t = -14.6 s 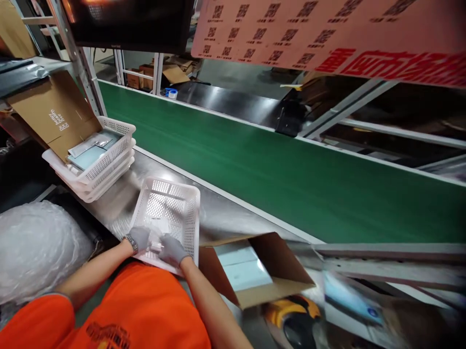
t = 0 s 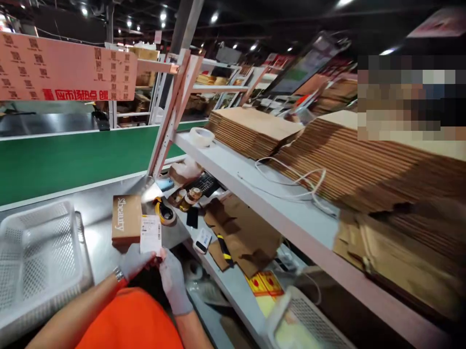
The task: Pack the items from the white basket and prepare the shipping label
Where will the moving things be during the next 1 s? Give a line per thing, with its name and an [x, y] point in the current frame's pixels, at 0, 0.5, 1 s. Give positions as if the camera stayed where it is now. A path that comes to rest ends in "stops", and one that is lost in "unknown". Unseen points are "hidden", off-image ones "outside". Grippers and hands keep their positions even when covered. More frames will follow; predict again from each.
white shipping label: [151, 235] [184, 273] [198, 283]

